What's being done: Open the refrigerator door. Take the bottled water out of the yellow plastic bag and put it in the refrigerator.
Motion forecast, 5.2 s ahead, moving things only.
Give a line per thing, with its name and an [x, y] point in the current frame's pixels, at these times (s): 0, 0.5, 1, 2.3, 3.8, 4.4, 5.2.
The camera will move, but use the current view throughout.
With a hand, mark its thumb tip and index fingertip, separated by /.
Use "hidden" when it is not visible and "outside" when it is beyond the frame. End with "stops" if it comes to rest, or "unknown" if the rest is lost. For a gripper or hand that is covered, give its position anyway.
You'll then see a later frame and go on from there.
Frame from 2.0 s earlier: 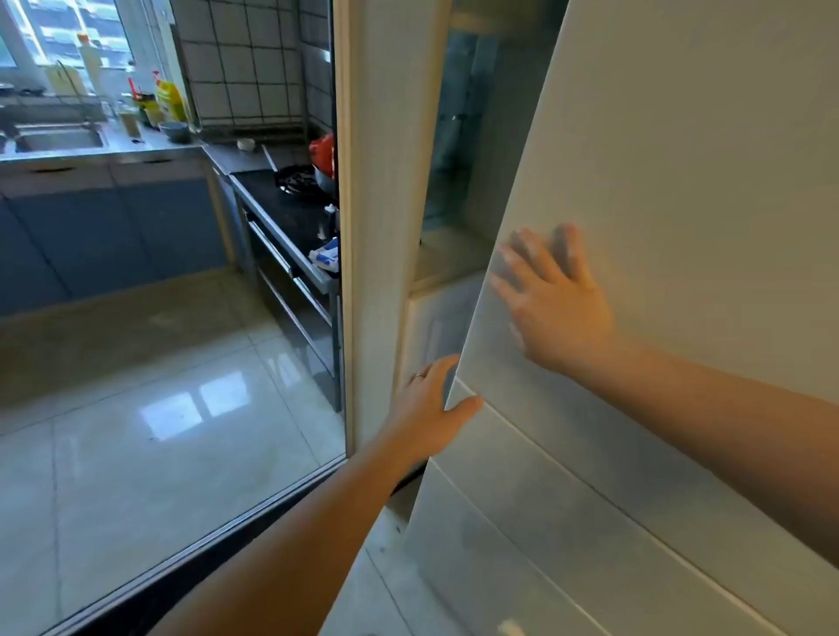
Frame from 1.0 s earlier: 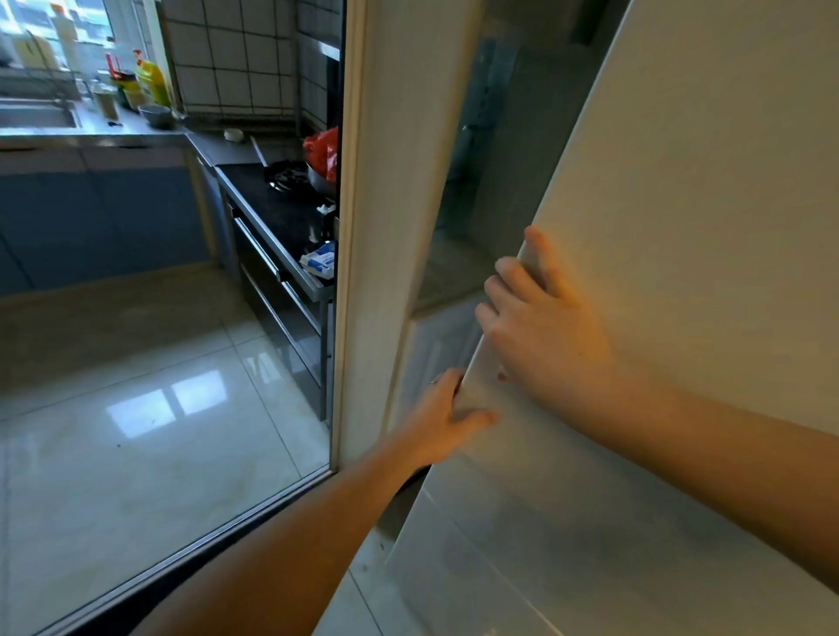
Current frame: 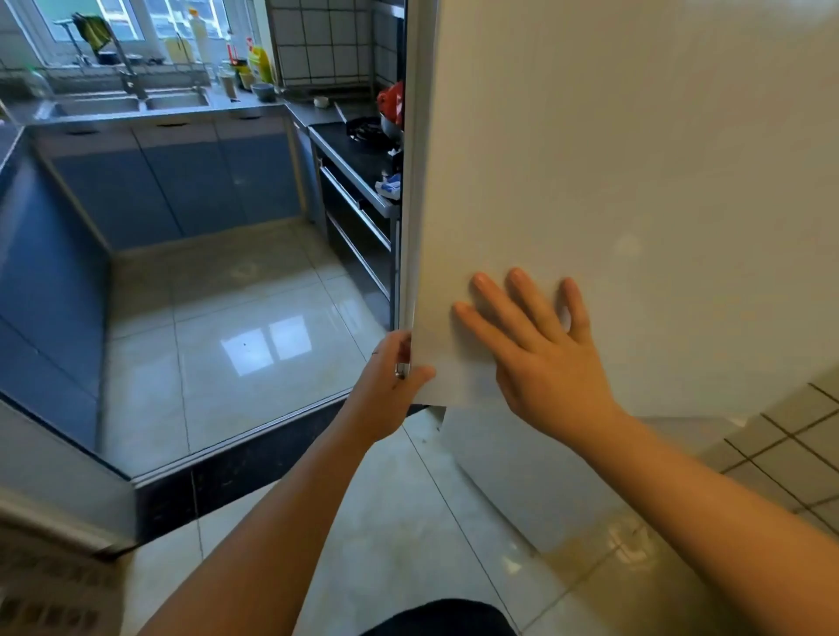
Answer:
white refrigerator door: [623, 210] [709, 365] outside hidden hidden hidden hidden
left hand: [428, 364]/[421, 337] [458, 558]/[453, 507] outside outside unknown
right hand: [517, 345]/[475, 292] [541, 599]/[537, 503] outside outside unknown

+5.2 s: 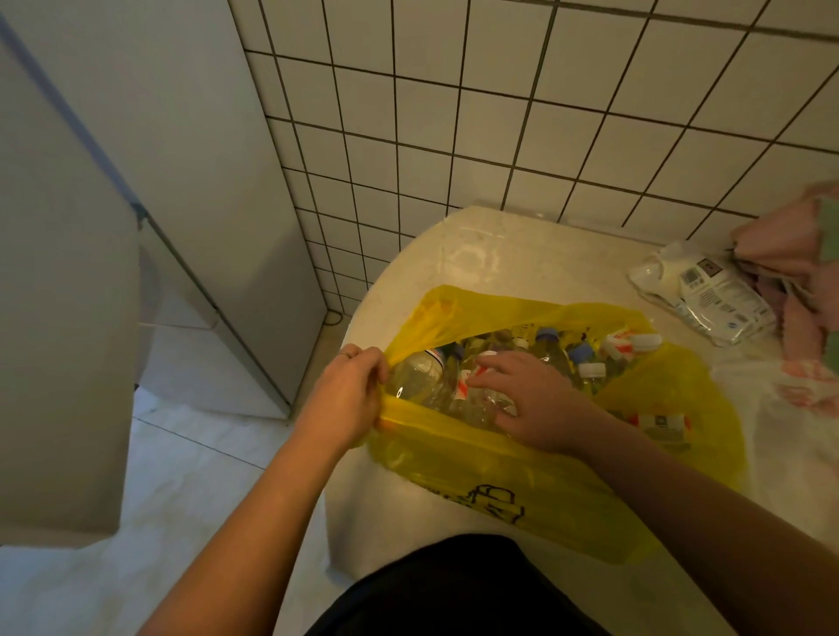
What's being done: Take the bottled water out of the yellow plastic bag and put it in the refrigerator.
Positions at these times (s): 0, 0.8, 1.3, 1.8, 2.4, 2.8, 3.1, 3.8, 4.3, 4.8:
red-capped water bottle: [417, 380] [417, 380] [417, 380] [417, 380] [385, 365] [387, 376] [407, 374] [419, 374] [432, 354] [416, 323]
white-capped water bottle with red and white label: [488, 391] [488, 391] [488, 391] [488, 391] [489, 395] [486, 396] [488, 399] [488, 403] [515, 371] [573, 316]
left hand: [372, 379]/[388, 379] [362, 421]/[375, 421] [362, 426]/[365, 425] [366, 430]/[374, 412] [385, 399]/[366, 365] [356, 373]/[370, 380] [379, 394]/[387, 352] [424, 410]/[450, 387] [456, 340]/[458, 305] [430, 275]/[424, 229]
right hand: [489, 411]/[466, 380] [485, 439]/[452, 410] [400, 464]/[401, 439] [400, 461]/[396, 457] [487, 406]/[478, 394] [506, 428]/[456, 397] [511, 431]/[449, 415] [507, 430]/[452, 408] [514, 400]/[501, 345] [590, 313]/[610, 275]

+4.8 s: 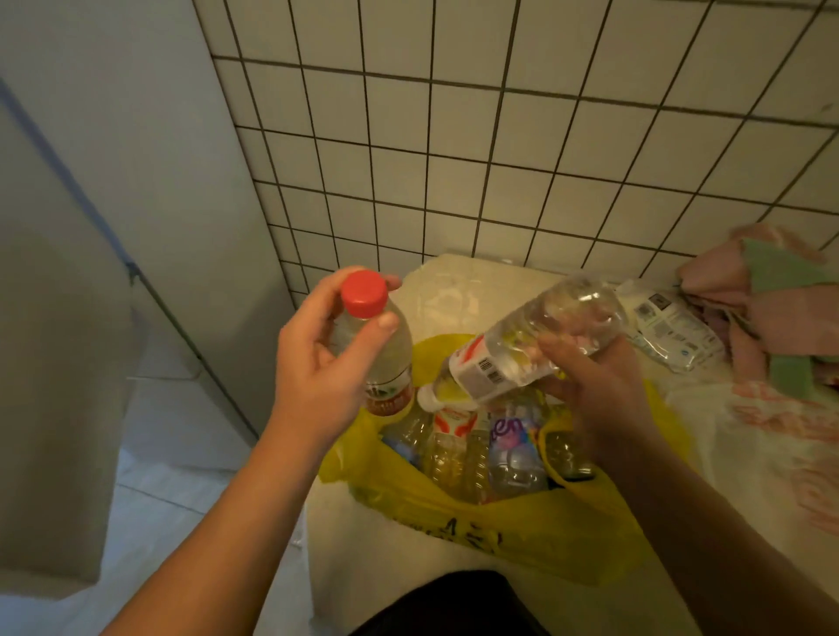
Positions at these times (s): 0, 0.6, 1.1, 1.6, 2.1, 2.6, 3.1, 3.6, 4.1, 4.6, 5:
red-capped water bottle: [376, 351] outside outside hidden hidden outside outside outside outside outside outside
white-capped water bottle with red and white label: [524, 346] [532, 502] outside hidden outside outside outside outside outside outside outside
left hand: [391, 314]/[386, 277] [357, 566]/[358, 539] outside unknown
right hand: [534, 342]/[550, 309] [606, 449]/[591, 436] outside unknown

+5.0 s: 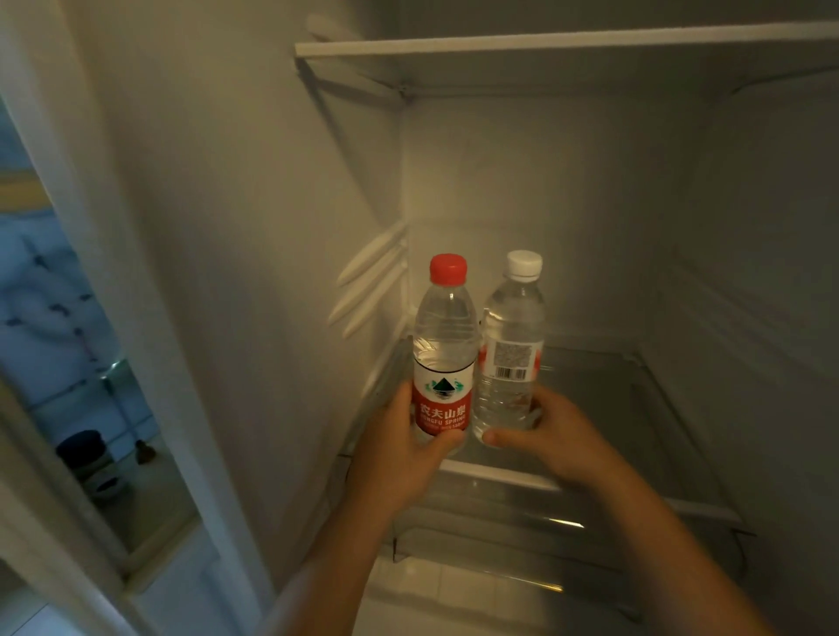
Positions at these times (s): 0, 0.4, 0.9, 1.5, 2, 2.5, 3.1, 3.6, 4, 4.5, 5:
red-capped water bottle: [444, 354] [441, 322] [435, 291] [428, 281] [423, 287] [423, 287] [423, 287] [423, 287] [423, 287] hidden hidden
white-capped water bottle with red and white label: [510, 351] [495, 318] [480, 291] [469, 286] [462, 286] [462, 286] [462, 286] [462, 286] [462, 286] hidden hidden
left hand: [468, 432]/[441, 373] [459, 388]/[427, 353] [449, 347]/[419, 336] [429, 346]/[420, 344] [430, 396]/[417, 363] outside/[365, 573] unknown
right hand: [480, 439]/[491, 393] [468, 388]/[477, 366] [460, 348]/[471, 342] [461, 349]/[471, 346] [461, 370]/[478, 340] [463, 579]/[486, 496] unknown

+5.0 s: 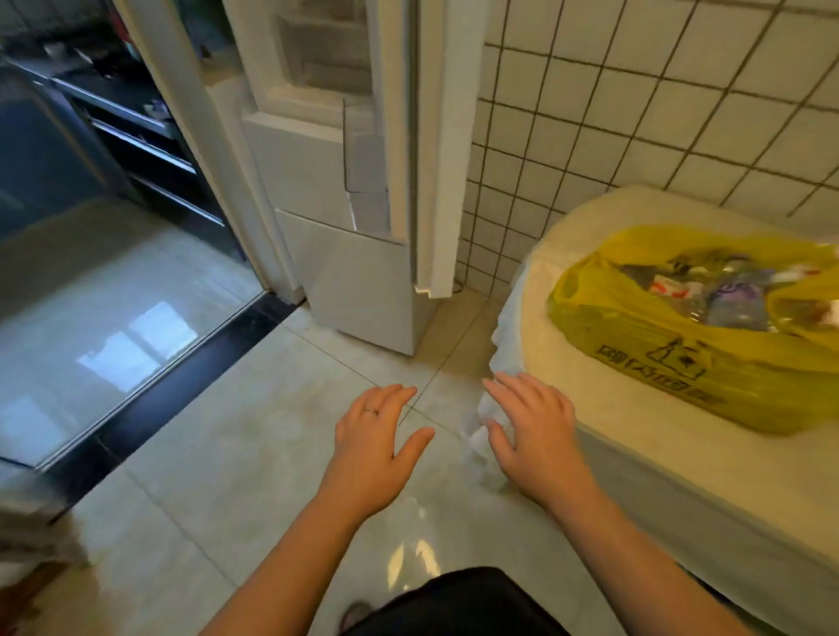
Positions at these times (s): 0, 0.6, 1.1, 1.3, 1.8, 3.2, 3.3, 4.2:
yellow plastic bag: [701, 325] [701, 325] [701, 325] [701, 325] [683, 316] [676, 326] stops
blue-capped water bottle with colorful label: [738, 296] [738, 296] [738, 296] [738, 296] [738, 296] [763, 290] [740, 291] [720, 300]
left hand: [427, 426]/[413, 386] [724, 402]/[681, 360] [745, 326]/[726, 294] [762, 320]/[749, 290] [789, 313]/[773, 291] [818, 309]/[781, 280] [790, 310]/[741, 277] [767, 314]/[713, 277]
right hand: [492, 421]/[487, 388] [769, 425]/[756, 387] [834, 339]/outside outside [821, 305]/[818, 293] outside outside [838, 288]/outside

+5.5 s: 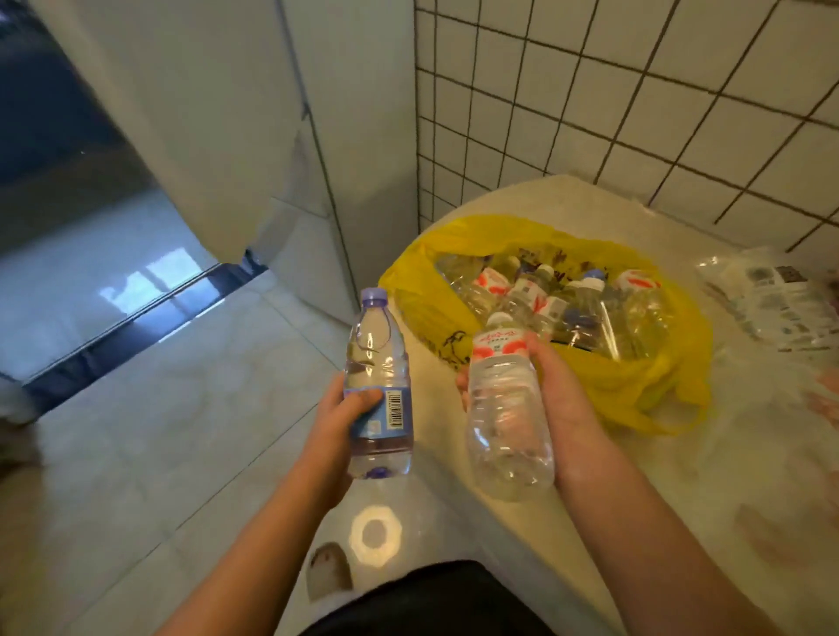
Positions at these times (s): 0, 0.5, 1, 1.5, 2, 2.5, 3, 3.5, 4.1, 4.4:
blue-capped water bottle with colorful label: [378, 391] [55, 451] outside outside outside [75, 76] outside outside outside outside
white-capped water bottle with red and white label: [506, 407] [142, 418] outside outside [19, 143] [107, 63] outside outside outside outside
left hand: [381, 397]/[383, 381] [42, 456]/[55, 439] outside outside outside [65, 69]/[68, 60] outside outside outside outside
right hand: [513, 328]/[468, 358] [90, 404]/[152, 397] outside outside outside/[29, 130] [94, 51]/[123, 51] outside outside outside outside

